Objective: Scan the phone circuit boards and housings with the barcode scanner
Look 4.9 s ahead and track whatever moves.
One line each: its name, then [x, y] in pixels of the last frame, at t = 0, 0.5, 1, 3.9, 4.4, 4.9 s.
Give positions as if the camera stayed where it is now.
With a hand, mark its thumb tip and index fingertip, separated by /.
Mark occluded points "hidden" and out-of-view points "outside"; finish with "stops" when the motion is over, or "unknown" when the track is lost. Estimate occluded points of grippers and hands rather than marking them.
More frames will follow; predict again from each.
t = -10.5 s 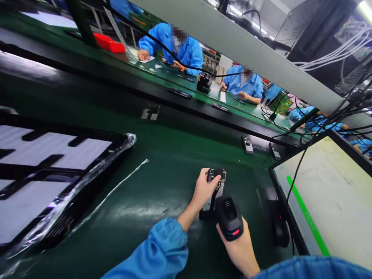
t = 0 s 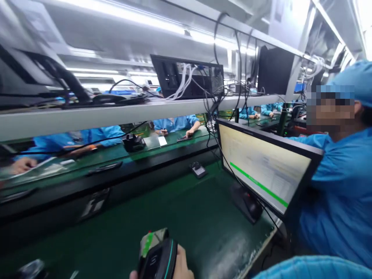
black handheld barcode scanner: hidden hidden [174, 252] hidden hidden [141, 273]
black phone with exposed circuit board: hidden [143, 243] [151, 247] [131, 245] [135, 241] [141, 238]

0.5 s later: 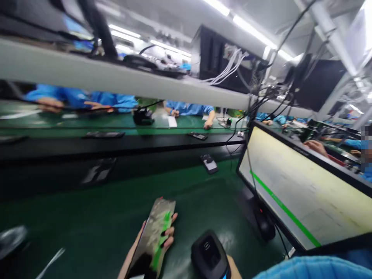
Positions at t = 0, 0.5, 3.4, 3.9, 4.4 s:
black handheld barcode scanner: hidden [186, 261] hidden hidden outside
black phone with exposed circuit board: [152, 239] [158, 244] [144, 242] [147, 238] [153, 234]
left hand: [152, 218]/[169, 213] [162, 214]/[160, 221] [132, 233]/[136, 235] [138, 227]/[136, 227] [139, 227]/[137, 225]

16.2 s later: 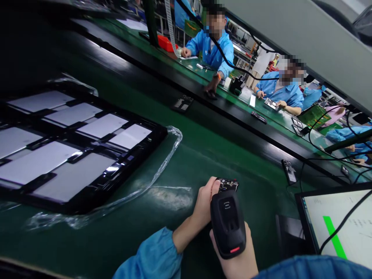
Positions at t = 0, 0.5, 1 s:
black handheld barcode scanner: [228, 223] [224, 232] [221, 242]
left hand: [219, 180]/[218, 192] [218, 182]/[218, 189] [220, 185]/[218, 182]

